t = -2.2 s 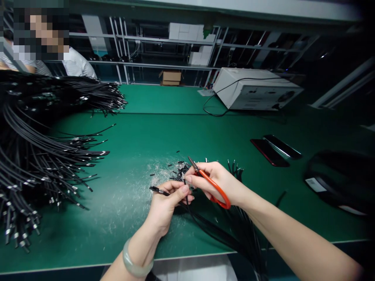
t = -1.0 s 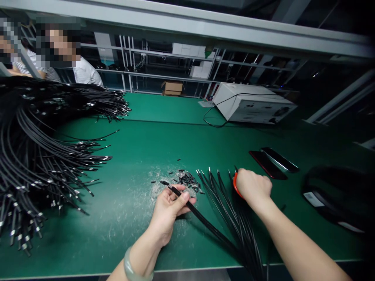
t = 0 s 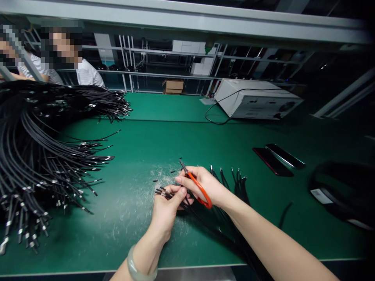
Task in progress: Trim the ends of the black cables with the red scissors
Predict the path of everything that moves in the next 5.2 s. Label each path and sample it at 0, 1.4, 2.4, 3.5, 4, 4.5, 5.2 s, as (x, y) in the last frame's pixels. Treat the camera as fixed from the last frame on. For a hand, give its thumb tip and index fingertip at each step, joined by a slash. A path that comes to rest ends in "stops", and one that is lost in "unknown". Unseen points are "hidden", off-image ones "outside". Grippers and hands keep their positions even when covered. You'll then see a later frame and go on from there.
red scissors: (195, 184) (199, 192) (205, 189) (202, 190) (205, 199) (200, 193) (210, 184)
small bunch of black cables: (210, 228) (213, 235) (210, 231) stops
right hand: (178, 176)/(182, 183) (200, 183)/(199, 187) (185, 183)/(186, 188) (184, 180)/(187, 186) (192, 190)/(199, 187) (199, 182)/(201, 186) (189, 178)/(191, 181)

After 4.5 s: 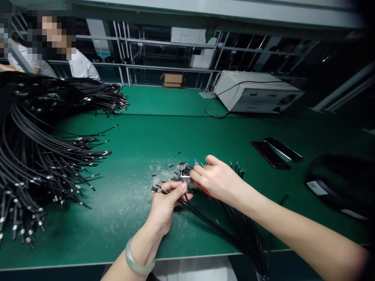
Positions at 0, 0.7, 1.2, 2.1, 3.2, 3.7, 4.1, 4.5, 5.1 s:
red scissors: (199, 186) (209, 177) (233, 165) (194, 177) (199, 187) (197, 185) (201, 189) (199, 185) (202, 182)
black cable: (210, 221) (210, 220) (265, 223) hidden hidden hidden hidden hidden hidden
right hand: (198, 175)/(200, 179) (188, 171)/(190, 174) (229, 156)/(232, 160) (175, 171)/(180, 176) (194, 176)/(197, 180) (196, 176)/(198, 180) (192, 178)/(195, 181) (194, 174)/(196, 178) (183, 174)/(185, 180)

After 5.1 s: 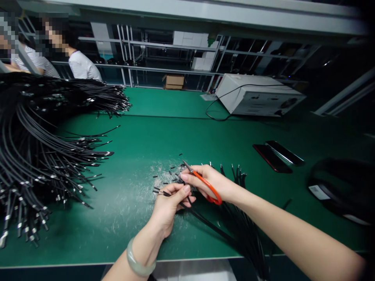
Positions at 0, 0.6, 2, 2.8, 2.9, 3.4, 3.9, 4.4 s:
red scissors: (204, 184) (206, 183) (196, 196) (210, 191) (207, 193) (202, 187) (205, 188) (217, 180)
black cable: (210, 222) (210, 222) (210, 222) (210, 224) (211, 225) (210, 227) (211, 230) (226, 214)
right hand: (185, 176)/(187, 181) (186, 177)/(186, 180) (186, 180)/(190, 185) (197, 182)/(204, 181) (196, 184)/(203, 183) (200, 177)/(202, 181) (200, 175)/(203, 180) (199, 169)/(202, 174)

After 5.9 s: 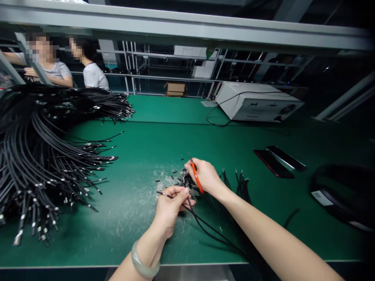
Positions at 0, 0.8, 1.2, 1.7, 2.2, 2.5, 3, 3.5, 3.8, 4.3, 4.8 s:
red scissors: (196, 176) (208, 192) (203, 198) (201, 195) (204, 197) (205, 196) (206, 193) (207, 190) (208, 190) (204, 194) (206, 188)
right hand: (186, 168)/(188, 172) (194, 184)/(198, 184) (193, 188)/(198, 189) (199, 184)/(201, 188) (196, 186)/(200, 189) (196, 184)/(200, 188) (196, 181)/(202, 185) (187, 182)/(189, 188) (188, 181)/(188, 185) (190, 185)/(192, 187) (186, 177)/(188, 184)

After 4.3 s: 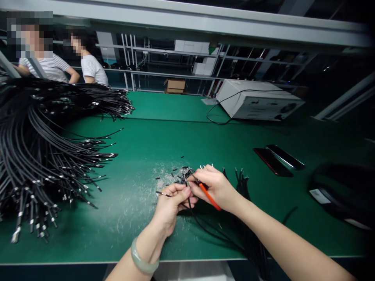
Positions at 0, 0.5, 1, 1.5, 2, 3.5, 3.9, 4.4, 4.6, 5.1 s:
red scissors: (205, 192) (208, 185) (208, 187) (201, 193) (203, 192) (206, 193) (210, 189) (235, 173) (198, 183) (188, 182)
small bunch of black cables: (213, 233) (213, 233) (212, 231) (213, 233) (214, 234) (213, 230) (215, 229) (215, 229) (211, 226) (211, 226)
black cable: (209, 233) (209, 233) (209, 231) (210, 233) (211, 234) (211, 231) (212, 238) (266, 218) hidden hidden
left hand: (191, 188)/(189, 189) (192, 188)/(190, 191) (190, 187)/(189, 188) (191, 188)/(190, 190) (192, 189)/(189, 191) (192, 188)/(191, 188) (199, 194)/(196, 192) (189, 184)/(187, 183) (188, 182)/(191, 185) (189, 181)/(194, 189)
right hand: (191, 183)/(193, 185) (187, 175)/(189, 181) (195, 181)/(198, 181) (197, 181)/(200, 185) (197, 181)/(201, 185) (199, 178)/(199, 181) (195, 175)/(198, 179) (228, 165)/(230, 166) (187, 170)/(187, 171) (174, 178)/(175, 179)

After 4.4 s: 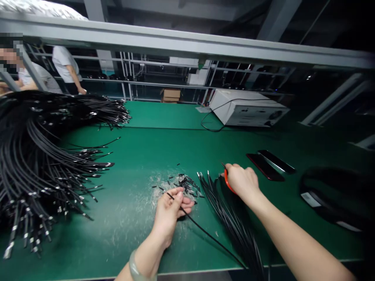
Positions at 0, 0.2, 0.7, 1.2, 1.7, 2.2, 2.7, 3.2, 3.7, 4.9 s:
red scissors: (227, 178) (191, 189) (181, 189) (188, 178) (193, 189) (201, 196) (198, 200) (196, 199) (197, 200) (203, 198)
small bunch of black cables: (209, 235) (205, 232) (204, 232) (205, 233) (206, 234) (205, 236) (206, 237) (206, 241) stops
left hand: (182, 191)/(181, 190) (182, 189)/(185, 191) (182, 188)/(188, 196) (184, 191)/(184, 195) (183, 190)/(185, 195) (183, 192)/(185, 197) stops
right hand: (220, 171)/(223, 171) (180, 178)/(181, 178) (168, 185)/(169, 187) (176, 173)/(181, 177) (176, 180)/(181, 187) (190, 187)/(195, 188) (189, 192)/(194, 191) (193, 188)/(195, 192) (194, 190)/(196, 193) (188, 188)/(196, 191)

